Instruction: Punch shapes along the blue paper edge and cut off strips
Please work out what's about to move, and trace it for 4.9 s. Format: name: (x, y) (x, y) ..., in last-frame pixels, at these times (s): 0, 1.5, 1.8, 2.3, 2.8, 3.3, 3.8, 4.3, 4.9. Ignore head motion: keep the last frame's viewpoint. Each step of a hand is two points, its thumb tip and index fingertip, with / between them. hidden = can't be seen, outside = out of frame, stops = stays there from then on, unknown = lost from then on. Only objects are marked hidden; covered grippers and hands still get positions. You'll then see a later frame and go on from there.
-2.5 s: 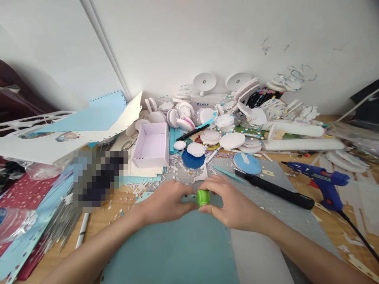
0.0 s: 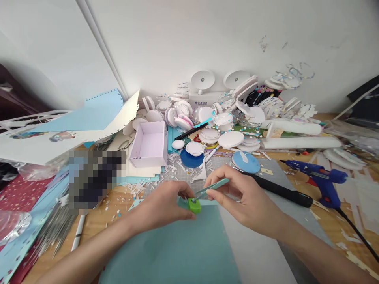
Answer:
green craft punch: (194, 205) (195, 204) (197, 214) (197, 215) (199, 204) (212, 206) (211, 208) (206, 207) (204, 204)
light blue paper sheet with punched edges: (171, 248) (169, 247) (171, 252) (170, 254) (171, 250) (171, 251) (168, 253) (172, 263) (169, 257)
teal tweezers: (213, 186) (222, 186) (221, 193) (240, 174) (235, 177) stops
left hand: (195, 217)/(193, 200) (194, 217)/(193, 201) (194, 226)/(198, 207) (199, 226)/(199, 211) (205, 208)/(198, 206) (191, 206)/(195, 210) (190, 205)/(194, 210) (208, 243)/(197, 207) (213, 227)/(197, 207)
right hand: (211, 190)/(210, 189) (217, 189)/(218, 190) (219, 195)/(221, 198) (233, 173)/(235, 174) (208, 215)/(202, 191) (212, 221)/(209, 207) (211, 220)/(208, 211) (207, 215)/(211, 214) (208, 211)/(209, 210)

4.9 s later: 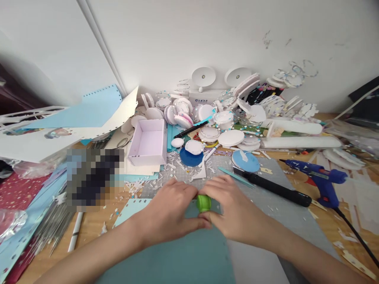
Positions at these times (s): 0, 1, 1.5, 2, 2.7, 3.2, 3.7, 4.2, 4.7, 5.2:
green craft punch: (204, 204) (201, 206) (197, 210) (200, 204) (197, 219) (198, 214) (199, 214) (202, 222) (200, 212) (195, 209)
light blue paper sheet with punched edges: (167, 256) (164, 249) (165, 252) (164, 252) (166, 256) (166, 257) (167, 257) (170, 266) (172, 262) (165, 275)
teal tweezers: (235, 176) (235, 176) (235, 176) (235, 176) (228, 183) (223, 189) (229, 194) (224, 201) (235, 179) (232, 177)
left hand: (212, 226)/(196, 206) (192, 220)/(201, 202) (197, 223)/(195, 205) (205, 209)/(195, 212) (194, 234)/(203, 211) (196, 227)/(201, 207) (200, 227)/(202, 209) (200, 236)/(204, 217) (201, 224)/(202, 205) (202, 212)/(195, 212)
right hand: (207, 211)/(208, 210) (198, 215)/(199, 205) (209, 218)/(204, 190) (205, 221)/(200, 209) (228, 177)/(226, 181) (233, 180)/(234, 180) (225, 194)/(226, 196) (219, 200)/(220, 203) (234, 174)/(240, 177) (224, 182)/(222, 174)

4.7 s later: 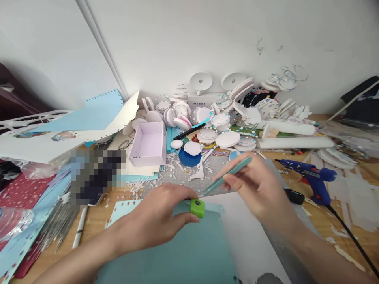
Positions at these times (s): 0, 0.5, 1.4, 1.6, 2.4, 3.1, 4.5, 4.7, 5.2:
green craft punch: (197, 208) (193, 205) (206, 206) (208, 207) (209, 211) (210, 205) (194, 202) (193, 204) (194, 207)
light blue paper sheet with punched edges: (171, 252) (165, 265) (163, 258) (166, 256) (168, 259) (170, 258) (169, 255) (170, 251) (170, 250)
teal tweezers: (227, 176) (227, 175) (229, 174) (229, 174) (229, 174) (229, 174) (229, 174) (216, 168) (231, 181)
left hand: (198, 218)/(199, 202) (198, 208)/(193, 208) (190, 205)/(194, 208) (191, 206)/(197, 210) (218, 236)/(202, 212) (206, 224)/(195, 212) (195, 211)/(194, 198) (192, 209)/(194, 199) (194, 213)/(197, 200)
right hand: (227, 171)/(232, 174) (220, 180)/(218, 173) (204, 223)/(199, 199) (205, 224)/(200, 201) (208, 219)/(208, 214) (206, 215)/(205, 204) (220, 189)/(214, 182) (224, 178)/(216, 172) (229, 183)/(231, 180)

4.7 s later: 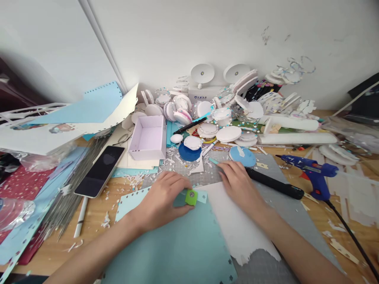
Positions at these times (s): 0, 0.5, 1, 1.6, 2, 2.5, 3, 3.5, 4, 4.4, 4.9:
green craft punch: (191, 197) (192, 200) (197, 203) (199, 193) (214, 188) (213, 189) (209, 195) (211, 196) (211, 196) (210, 193) (207, 192)
teal tweezers: (216, 163) (231, 175) (220, 192) (230, 170) (232, 177) stops
left hand: (190, 202)/(192, 192) (193, 206)/(195, 193) (199, 208)/(198, 197) (203, 196)/(198, 193) (204, 193)/(204, 193) (197, 189)/(200, 198) (197, 192)/(202, 199) (198, 193)/(204, 198) (220, 217)/(204, 197) (219, 214)/(203, 193) (213, 201)/(204, 191)
right hand: (222, 173)/(215, 167) (228, 177)/(230, 174) (216, 194)/(216, 195) (220, 181)/(221, 162) (210, 196)/(208, 183) (211, 199)/(207, 182) (209, 209)/(204, 191) (207, 206)/(206, 197) (210, 203)/(207, 197) (210, 199)/(207, 193) (207, 198)/(201, 188)

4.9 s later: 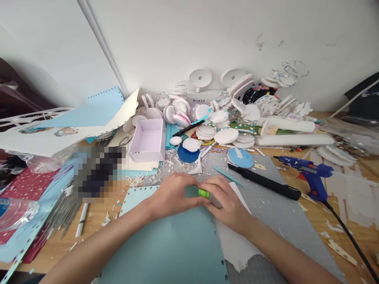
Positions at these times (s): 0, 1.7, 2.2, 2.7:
green craft punch: (204, 192) (206, 175) (214, 191) (223, 185)
light blue paper sheet with punched edges: (166, 240) (148, 238) (152, 237) (155, 236)
left hand: (209, 201)/(202, 192) (160, 176)/(160, 181) unknown
right hand: (204, 198)/(198, 188) (204, 180)/(206, 176) (211, 197)/(212, 190) (224, 188)/(221, 182)

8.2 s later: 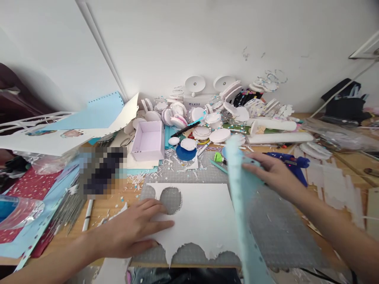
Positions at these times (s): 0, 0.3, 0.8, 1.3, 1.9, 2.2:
white sheet with oval cutouts: (187, 221) (132, 231) (142, 225) stops
left hand: (156, 238)/(176, 224) (153, 222)/(166, 216) (181, 187)/(186, 188) (177, 193)/(188, 189) (176, 196)/(188, 189) (197, 207)/(197, 185)

